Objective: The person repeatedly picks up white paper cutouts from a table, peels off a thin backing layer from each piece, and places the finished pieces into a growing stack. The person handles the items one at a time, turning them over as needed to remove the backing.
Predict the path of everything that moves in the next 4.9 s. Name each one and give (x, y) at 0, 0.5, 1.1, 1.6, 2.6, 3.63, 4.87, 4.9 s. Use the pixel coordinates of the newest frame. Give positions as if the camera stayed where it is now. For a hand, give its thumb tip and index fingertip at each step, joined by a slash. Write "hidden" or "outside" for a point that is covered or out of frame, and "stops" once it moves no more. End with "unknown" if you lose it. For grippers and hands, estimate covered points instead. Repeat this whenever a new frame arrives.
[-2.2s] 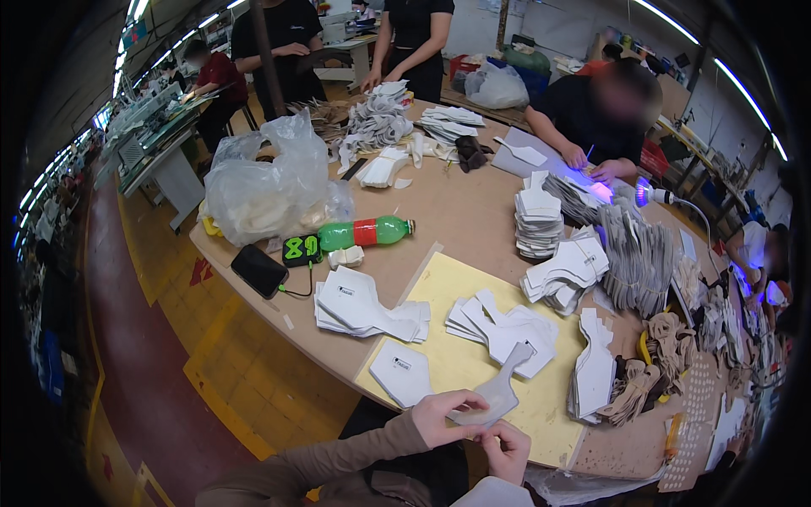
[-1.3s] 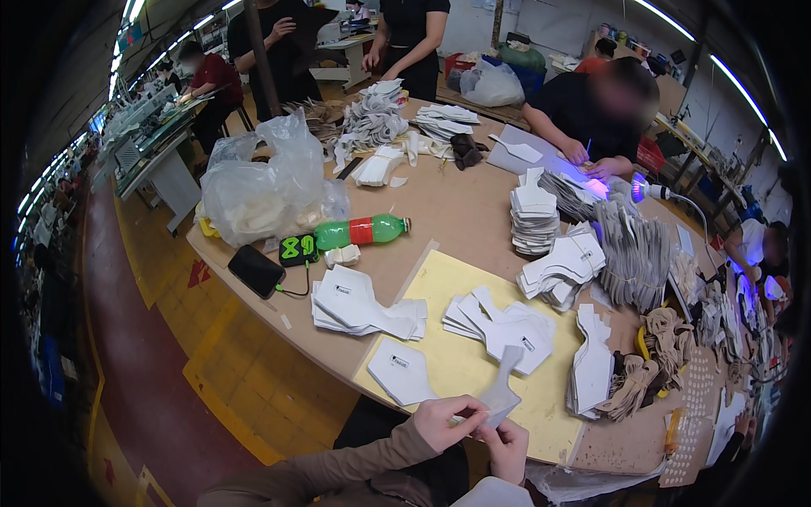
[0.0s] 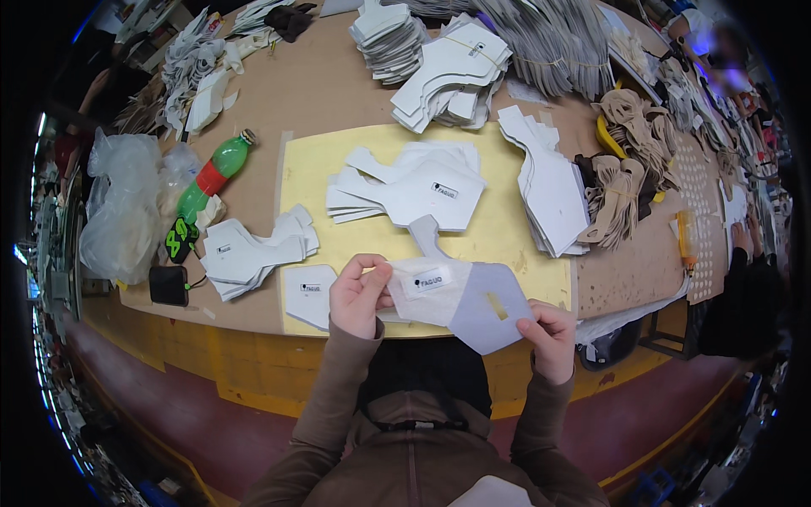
white shoe-panel cutout with grey back and slot: (482, 298) (507, 302) (508, 302) (433, 265) (442, 270) (476, 279) stops
thin translucent backing sheet: (423, 293) (476, 299) (480, 303) (450, 271) (448, 284) (471, 248) stops
small FAGUO logo label: (428, 280) (472, 290) (477, 297) hidden hidden hidden (442, 312) (437, 308)
left hand: (382, 264)/(384, 262) (456, 308)/(451, 287) (460, 301)/(457, 298) (458, 296)/(458, 284) (469, 327)/(473, 312) (452, 341)/(451, 335) (420, 312)/(428, 299) (413, 307)/(422, 295)
right hand: (517, 323)/(517, 333) (534, 325)/(537, 337) (536, 323)/(539, 336) (533, 298)/(548, 265) (466, 270)/(462, 242) (516, 243)/(521, 213) (488, 294)/(491, 276) (498, 287)/(501, 269)

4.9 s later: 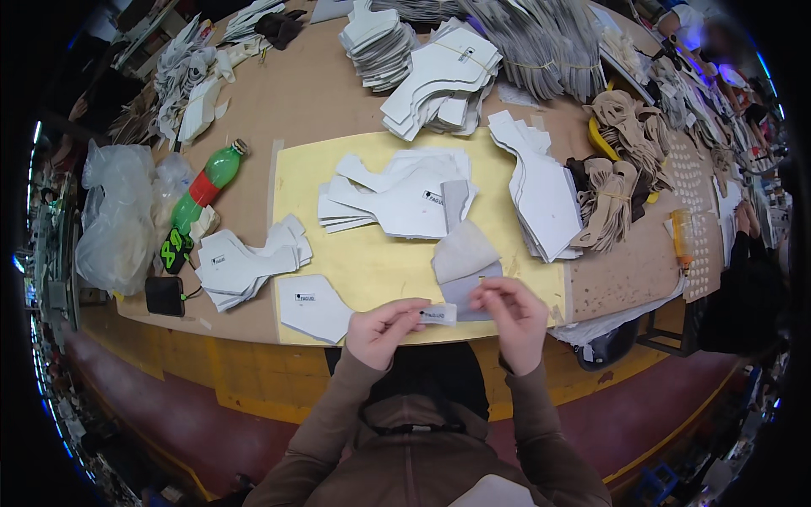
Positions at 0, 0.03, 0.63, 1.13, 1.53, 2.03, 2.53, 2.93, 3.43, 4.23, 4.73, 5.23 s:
white shoe-panel cutout with grey back and slot: (469, 284) (469, 284) (494, 322) (494, 371) (464, 363) (538, 289) (537, 289) (542, 285) (498, 297) (432, 290) stops
thin translucent backing sheet: (464, 252) (464, 252) (498, 281) (491, 305) (495, 301) (531, 336) (529, 337) (529, 335) (524, 331) (474, 319) stops
small FAGUO logo label: (436, 314) (431, 311) (414, 279) (414, 279) (414, 279) (420, 281) (422, 282) (434, 289) (432, 281) stops
left hand: (414, 315)/(422, 302) (407, 311)/(415, 298) (415, 300)/(414, 271) (455, 379)/(477, 371) (456, 355)/(469, 334) (400, 295)/(414, 279) (412, 292)/(415, 267) (421, 279)/(416, 266) (440, 329)/(436, 297) (406, 299)/(404, 281) stops
right hand: (482, 296)/(484, 278) (492, 289)/(494, 271) (511, 296)/(522, 287) (508, 304)/(516, 298) (500, 339)/(521, 282) (557, 309)/(555, 301) (560, 305)/(558, 293) (564, 302)/(563, 291) (534, 298)/(529, 288) (469, 298)/(467, 281) stops

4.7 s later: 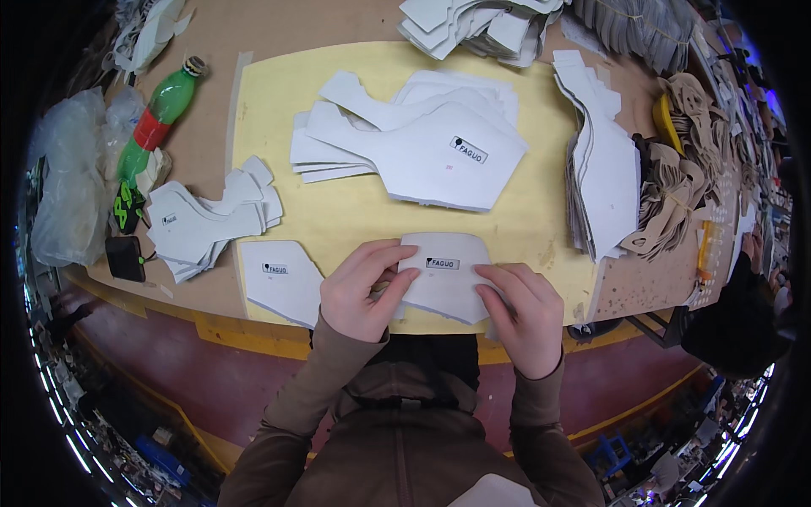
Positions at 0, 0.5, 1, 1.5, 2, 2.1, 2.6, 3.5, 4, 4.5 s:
left hand: (408, 274)/(407, 252) (407, 271)/(407, 249) (407, 268)/(405, 246) (406, 266)/(405, 246) (408, 271)/(412, 258) (409, 273)/(412, 258) (411, 283)/(403, 267) (406, 273)/(389, 233) stops
right hand: (485, 288)/(483, 270) (483, 290)/(482, 271) (481, 295)/(480, 274) (480, 292)/(478, 273) (481, 293)/(478, 273) (483, 293)/(479, 273) (481, 295)/(479, 273) (477, 292)/(476, 272) (477, 290)/(472, 272) (480, 298)/(467, 274)

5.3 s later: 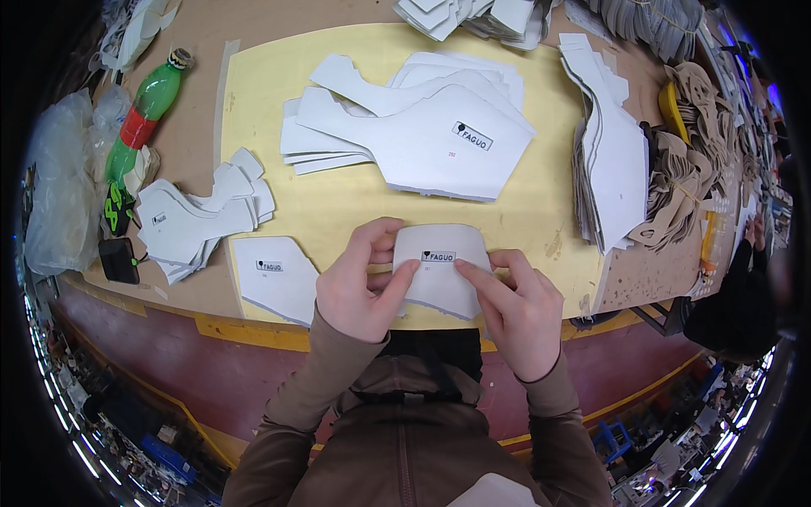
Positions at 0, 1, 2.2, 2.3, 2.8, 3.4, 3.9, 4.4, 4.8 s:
left hand: (411, 265)/(394, 222) (418, 269)/(410, 256) (420, 264)/(409, 256) (421, 264)/(409, 256) (415, 269)/(403, 247) stops

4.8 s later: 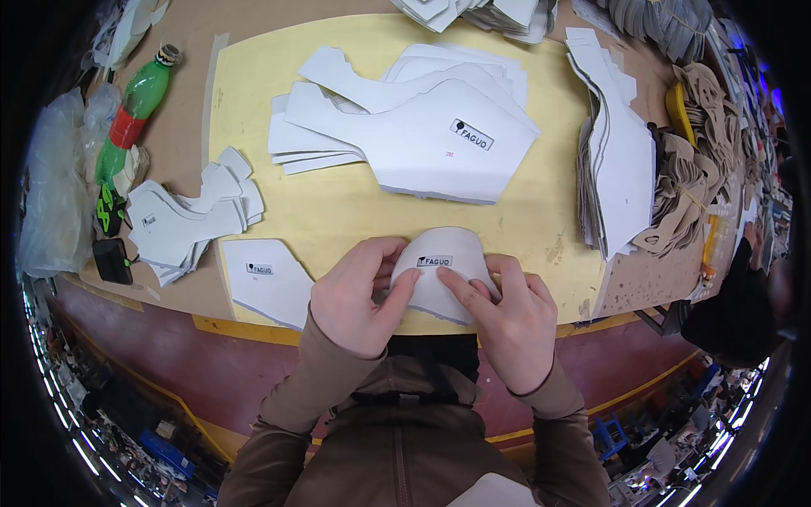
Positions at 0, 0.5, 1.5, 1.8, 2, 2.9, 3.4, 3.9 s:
left hand: (412, 271)/(400, 247) (411, 269)/(398, 245) (406, 271)/(403, 249) (402, 273)/(404, 251) (402, 276)/(410, 256) (415, 320)/(430, 274) (416, 316)/(428, 272) (408, 267)/(390, 229)

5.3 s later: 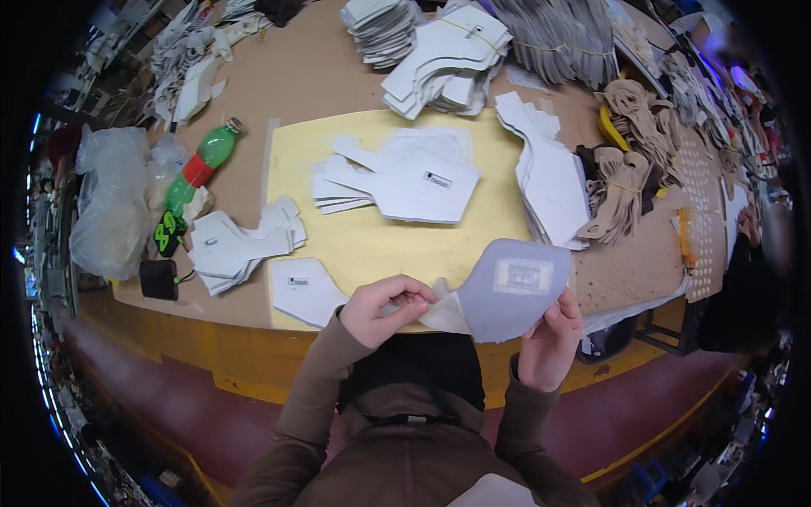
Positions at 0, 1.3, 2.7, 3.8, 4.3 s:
white shoe-panel cutout with grey back and slot: (504, 298) (466, 266) stops
thin translucent backing sheet: (445, 312) (447, 300) (471, 269) (485, 264) (485, 264)
small FAGUO logo label: (523, 276) (484, 262) hidden hidden hidden
left hand: (421, 307)/(426, 291) (425, 291)/(434, 252) (430, 297)/(436, 277) (462, 293)/(478, 252) (484, 307)/(476, 248)
right hand: (551, 308)/(545, 276) (432, 328)/(491, 255) (498, 277)/(499, 260) (502, 282)/(514, 250) (494, 279)/(502, 241)

